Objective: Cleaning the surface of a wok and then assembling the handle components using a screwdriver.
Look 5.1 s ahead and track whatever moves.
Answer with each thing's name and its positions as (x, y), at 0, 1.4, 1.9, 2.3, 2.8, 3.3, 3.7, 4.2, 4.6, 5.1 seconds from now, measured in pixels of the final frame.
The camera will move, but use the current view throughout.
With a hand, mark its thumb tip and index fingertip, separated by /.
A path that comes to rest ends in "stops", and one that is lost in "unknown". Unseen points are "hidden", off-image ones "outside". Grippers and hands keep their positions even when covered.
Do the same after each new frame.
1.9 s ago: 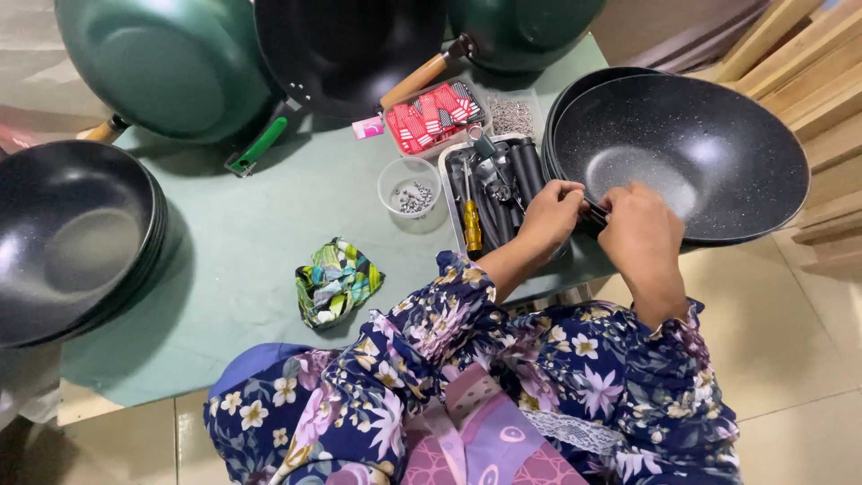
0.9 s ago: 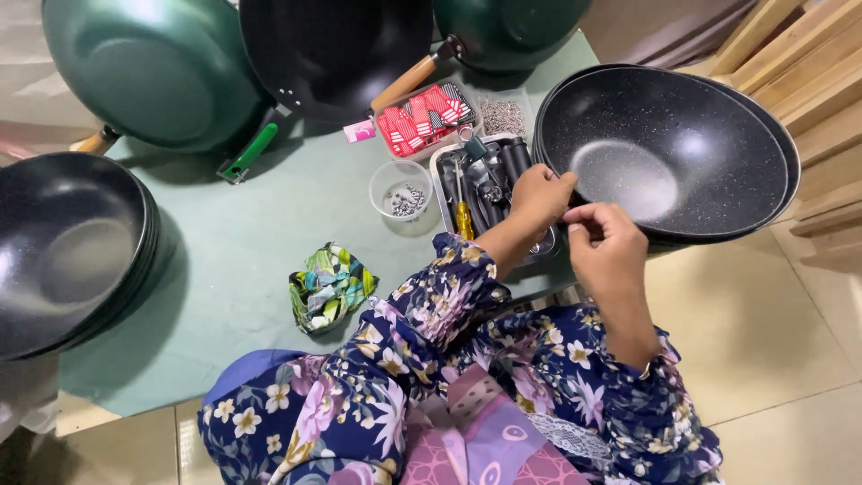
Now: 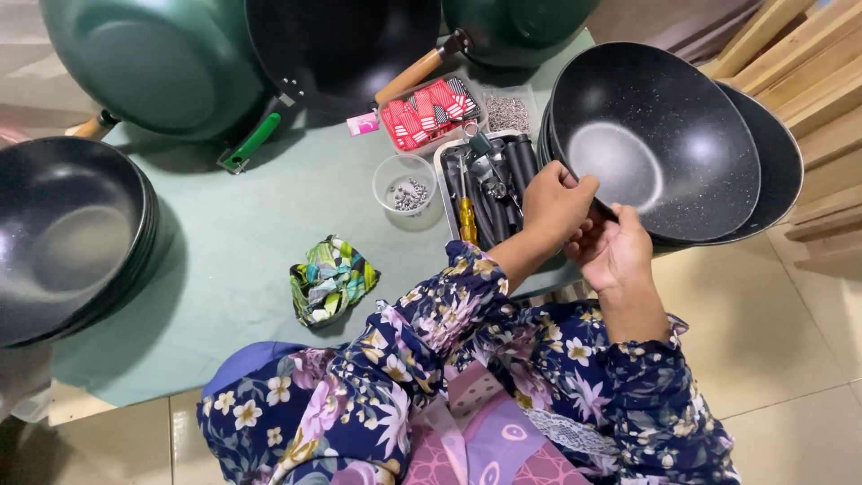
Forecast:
small green wok with speckled black interior: (655, 143) (424, 141) (323, 208) (307, 227) (309, 221) (299, 215) stops
left hand: (592, 189)/(581, 196) (412, 255)/(436, 279) (379, 301)/(412, 305) (375, 289)/(405, 294) (412, 280)/(425, 287) (410, 260)/(423, 263) (453, 224)/(467, 227) (516, 210)/(521, 218) (507, 211)/(514, 215) (536, 269)/(541, 252)
right hand: (613, 202)/(587, 213) (478, 252)/(476, 272) (418, 259)/(425, 278) (401, 244)/(408, 262) (405, 217)/(413, 236) (472, 159)/(478, 164) (522, 171)/(527, 176) (544, 203)/(537, 185) (528, 192)/(521, 163) (532, 217)/(524, 201)

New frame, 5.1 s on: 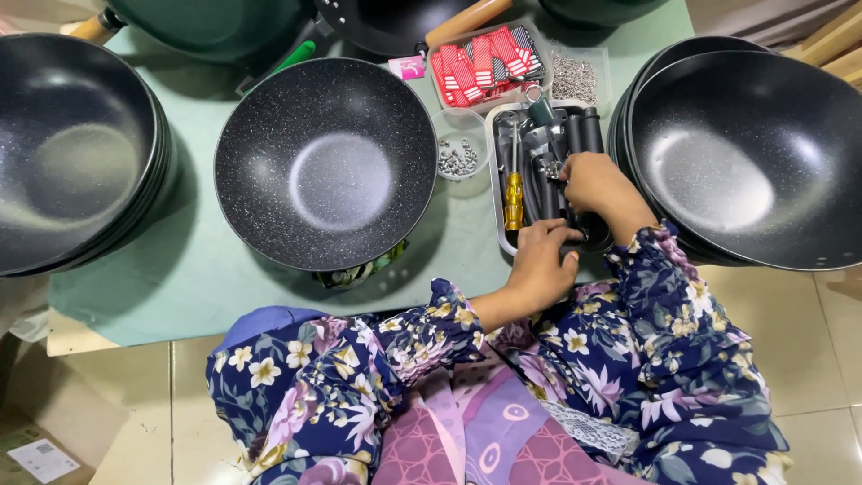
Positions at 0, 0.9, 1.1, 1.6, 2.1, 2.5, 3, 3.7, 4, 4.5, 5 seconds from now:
shiny metal handle bracket: hidden (581, 130) (600, 112) (416, 214) (277, 224) hidden (49, 225) (54, 205) hidden (30, 215) hidden
left hand: (572, 256)/(580, 237) (527, 184)/(539, 170) (508, 171)/(520, 160) (435, 141)/(448, 140) (389, 154)/(386, 149) (406, 176)/(404, 147) (387, 167)/(392, 152) (381, 161)/(390, 146) (383, 159)/(394, 143) (396, 166)/(393, 143) (378, 159)/(370, 129)
right hand: (572, 196)/(565, 177) (577, 131)/(580, 112) (593, 105)/(590, 85) (477, 159)/(479, 128) (421, 165)/(422, 155) (411, 156)/(414, 137) (416, 135)/(409, 136) (415, 147)/(415, 142) (411, 160)/(411, 144) (424, 136)/(427, 127) (415, 162)/(408, 147)

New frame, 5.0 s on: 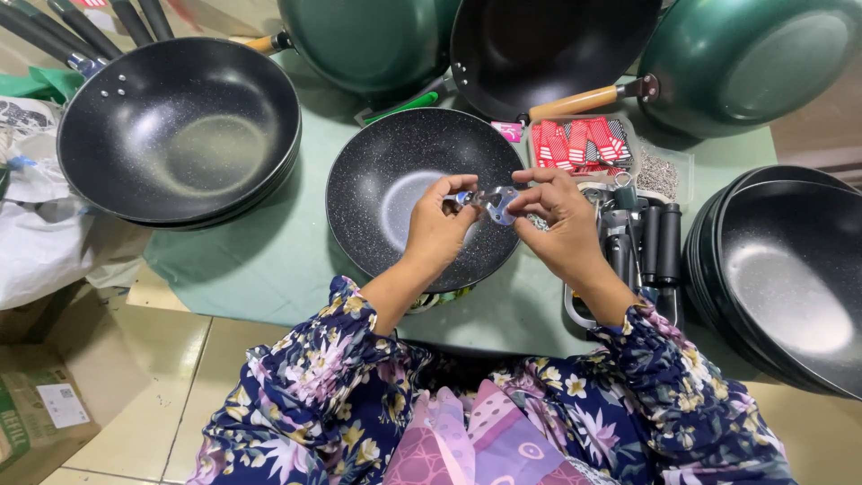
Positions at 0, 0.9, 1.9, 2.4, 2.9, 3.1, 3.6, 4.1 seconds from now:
small green wok with speckled black interior: (423, 197) (428, 199) (430, 200) (419, 174) (441, 132) (405, 138) (395, 175) (413, 193)
shiny metal handle bracket: (488, 202) (544, 219) (525, 281) (523, 272) (523, 272) (523, 272) hidden hidden
left hand: (476, 206)/(474, 180) (505, 260)/(503, 232) (480, 283)/(473, 276) (480, 223)/(475, 221) (410, 171)/(426, 180) (369, 174)/(382, 170) (351, 203)/(365, 194) (392, 255)/(414, 258)
right hand: (511, 217)/(511, 203) (544, 198)/(547, 187) (513, 264)/(527, 261) (491, 250)/(507, 193) (429, 275)/(480, 176) (432, 270)/(481, 167) (463, 266)/(454, 179) (504, 245)/(480, 170)

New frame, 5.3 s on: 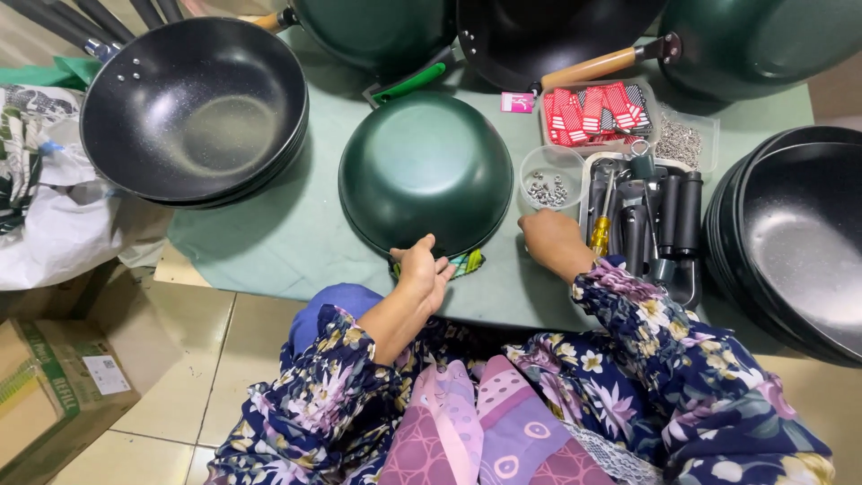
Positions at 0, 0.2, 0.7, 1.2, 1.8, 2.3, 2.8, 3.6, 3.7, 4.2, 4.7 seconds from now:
shiny metal handle bracket: hidden (552, 267) (504, 189) (513, 153) (477, 178) (473, 157) (477, 161) (479, 147) stops
left hand: (431, 236)/(393, 254) (439, 234)/(395, 248) (493, 214)/(491, 200) (509, 187)/(490, 168) (511, 211)/(496, 182) (482, 186)/(476, 160) (466, 188)/(487, 179) (483, 180)/(490, 180) (484, 181)/(491, 182) (489, 185)/(491, 189) (490, 184)/(478, 161)
right hand: (533, 231)/(529, 233) (539, 230)/(536, 234) (534, 182)/(532, 178) (541, 176)/(539, 160) (486, 227)/(480, 214) (515, 185)/(513, 172) (518, 183)/(511, 164) (513, 186)/(512, 167) (514, 186)/(512, 167) (512, 185)/(513, 166) (511, 185)/(514, 177)

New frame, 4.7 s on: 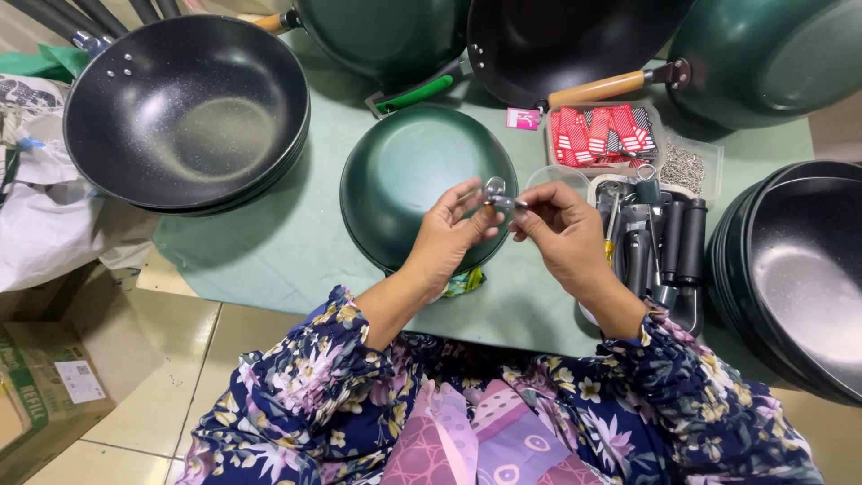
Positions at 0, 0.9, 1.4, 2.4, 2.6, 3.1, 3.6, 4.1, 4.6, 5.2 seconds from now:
small green wok with speckled black interior: (427, 190) (427, 190) (427, 190) (427, 190) (427, 190) (427, 190) (427, 190) (427, 190) (429, 184) (444, 177)
shiny metal handle bracket: (498, 198) (491, 193) (498, 205) (497, 222) (496, 226) (497, 214) (507, 217) (508, 221) (516, 212) (551, 185)
left hand: (494, 208)/(481, 182) (482, 213)/(482, 188) (489, 216)/(495, 196) (486, 206)/(480, 191) (489, 205)/(487, 198) (458, 190)/(478, 196) (412, 189)/(429, 181) (396, 192)/(401, 180) (367, 188)/(347, 181) (383, 197)/(355, 204)
right hand: (515, 209)/(518, 202) (511, 219)/(500, 216) (502, 218)/(519, 184) (502, 230)/(505, 210) (495, 240)/(501, 223) (496, 230)/(493, 224) (497, 228)/(497, 227) (501, 228)/(501, 227) (511, 219)/(509, 218) (538, 196)/(538, 197)

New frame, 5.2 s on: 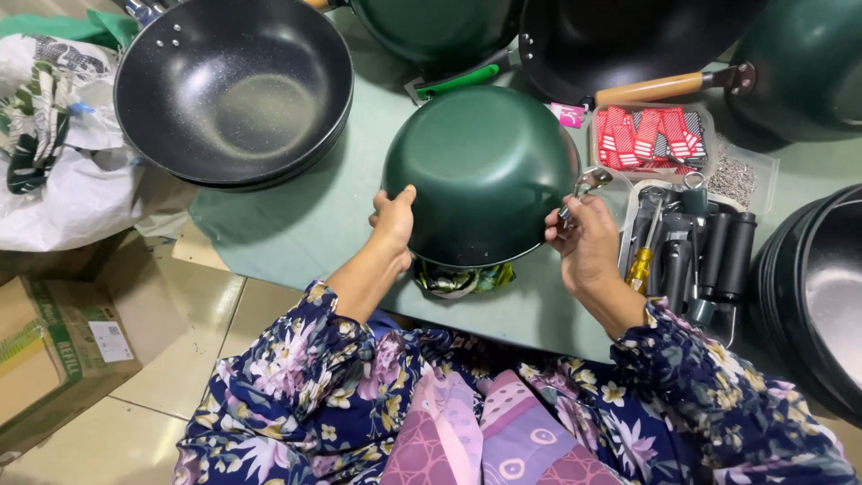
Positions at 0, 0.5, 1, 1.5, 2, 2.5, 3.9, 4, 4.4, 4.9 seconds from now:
small green wok with speckled black interior: (481, 175) (486, 148) (487, 148) (499, 153) (494, 153) (494, 148) (497, 144) (494, 143) stops
shiny metal handle bracket: (586, 189) (621, 161) (620, 151) (546, 201) (524, 208) (522, 206) (530, 193) (523, 194) (516, 205) (516, 207)
left hand: (411, 188)/(382, 193) (427, 183)/(422, 181) (493, 192)/(489, 206) (517, 200)/(522, 217) (523, 203)/(518, 221) (518, 199)/(513, 218) (508, 198)/(504, 211) (514, 201)/(510, 212) stops
right hand: (571, 199)/(570, 200) (602, 172)/(601, 175) (596, 168)/(598, 172) (539, 212)/(540, 231) (528, 229)/(530, 239) (520, 251)/(517, 227) (535, 230)/(519, 231) (526, 237)/(510, 237) (514, 246)/(507, 234) (508, 250)/(503, 233)

